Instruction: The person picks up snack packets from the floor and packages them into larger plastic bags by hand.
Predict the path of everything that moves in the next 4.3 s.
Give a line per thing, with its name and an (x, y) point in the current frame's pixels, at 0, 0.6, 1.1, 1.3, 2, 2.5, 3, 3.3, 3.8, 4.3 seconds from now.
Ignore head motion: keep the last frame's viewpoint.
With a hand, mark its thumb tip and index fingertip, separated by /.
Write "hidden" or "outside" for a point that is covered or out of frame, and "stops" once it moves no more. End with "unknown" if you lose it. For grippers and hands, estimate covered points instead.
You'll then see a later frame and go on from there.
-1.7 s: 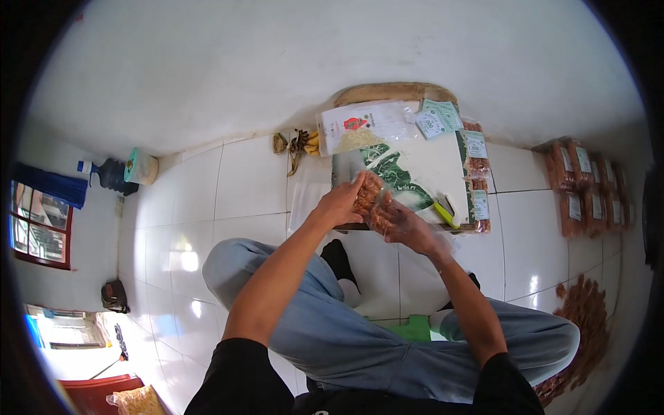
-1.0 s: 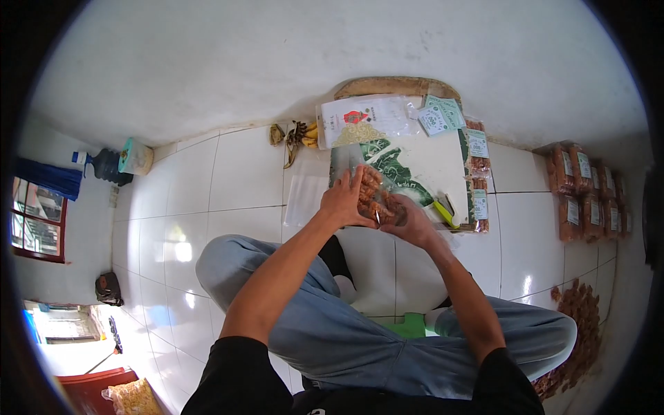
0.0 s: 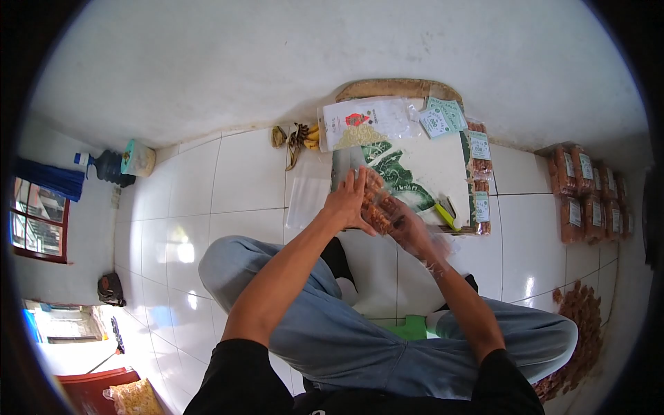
left hand: (371, 236)/(360, 166) (372, 231)/(359, 166) (373, 234)/(361, 166) (372, 233)/(360, 165) (376, 237)/(361, 167) (377, 236)/(368, 165) (378, 236)/(371, 167) (378, 234)/(367, 165) (373, 177)/(344, 160) (385, 191)/(359, 169)
right hand: (381, 225)/(387, 193) (396, 219)/(391, 201) (387, 225)/(386, 202) (388, 229)/(382, 199) (385, 223)/(380, 198) (386, 219)/(384, 195) (385, 225)/(378, 199) (390, 227)/(386, 200) (384, 226)/(387, 197) (384, 223)/(383, 200)

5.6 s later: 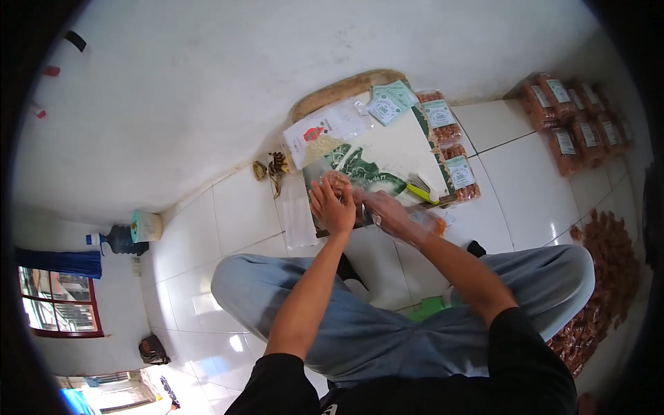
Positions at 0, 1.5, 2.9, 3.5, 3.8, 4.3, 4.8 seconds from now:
large clear plastic bag of snack packets: (347, 200) (353, 192) (352, 190) stops
small orange snack packets: hidden (539, 309) (483, 250) (483, 250) (483, 248) (479, 247) (475, 248)
right hand: (369, 211)/(358, 195) (527, 288)/(533, 297) (493, 248)/(501, 236) (498, 248)/(507, 229) (488, 231)/(485, 242) (477, 245)/(488, 228) (470, 258)/(475, 245)

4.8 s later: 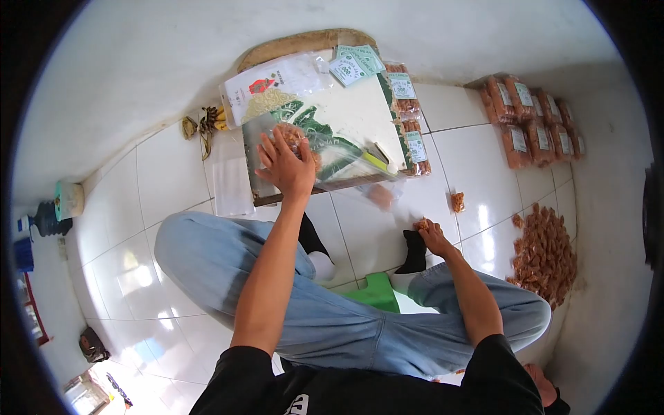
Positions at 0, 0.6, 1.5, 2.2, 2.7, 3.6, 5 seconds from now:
large clear plastic bag of snack packets: (299, 148) (301, 152) (313, 152) (306, 150) (307, 147) (308, 149) (302, 158)
small orange snack packets: (421, 224) (426, 199) (343, 175) (342, 165) (342, 154) (337, 147) (317, 158)
right hand: (416, 234)/(421, 221) (422, 207)/(426, 195) (350, 189)/(347, 167) (348, 180)/(348, 158) (341, 166)/(346, 141) (370, 171)/(366, 151) (328, 170)/(329, 152)

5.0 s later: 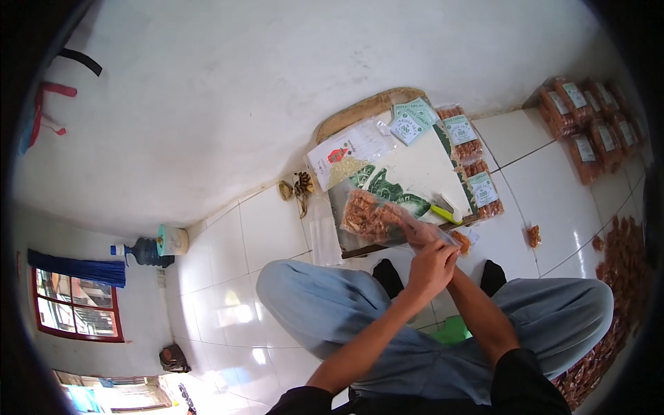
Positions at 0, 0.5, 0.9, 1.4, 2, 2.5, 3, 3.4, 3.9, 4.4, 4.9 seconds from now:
large clear plastic bag of snack packets: (373, 218) (378, 220) (376, 220) (378, 216) (381, 220) (380, 222) (384, 218) (387, 219) (383, 220) (376, 220) (376, 220)
left hand: (454, 251)/(454, 245) (369, 204)/(354, 188) (373, 207)/(355, 191) (385, 209)/(352, 191) (387, 211)/(380, 200) (394, 214)/(386, 199) (377, 200)/(373, 187) (377, 200)/(371, 190) (380, 201)/(373, 189) (350, 192)/(340, 184) (373, 217)/(348, 205)
right hand: (401, 224)/(401, 208) (401, 231)/(397, 215) (394, 224)/(397, 217) (402, 220)/(403, 212) (412, 221)/(412, 215) (404, 220)/(405, 213) (408, 210)/(408, 203) (408, 214)/(404, 206) (398, 210)/(402, 210) (407, 224)/(406, 226) (405, 232)/(398, 228)

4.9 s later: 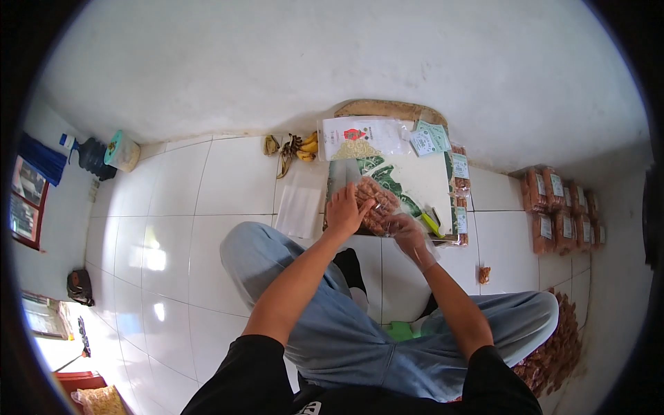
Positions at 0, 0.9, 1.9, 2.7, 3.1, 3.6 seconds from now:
large clear plastic bag of snack packets: (378, 205) (383, 207) (387, 212) (394, 203) (457, 225) (471, 247)
left hand: (373, 202)/(351, 182) (385, 225)/(350, 178) (370, 242)/(399, 198) (386, 238)/(410, 187) (448, 250)/(465, 202) (469, 364)/(480, 358)
right hand: (392, 227)/(388, 222) (390, 231)/(390, 224) (419, 276)/(428, 265) (482, 258)/(484, 255) (559, 330)/(557, 328) (496, 412)/outside

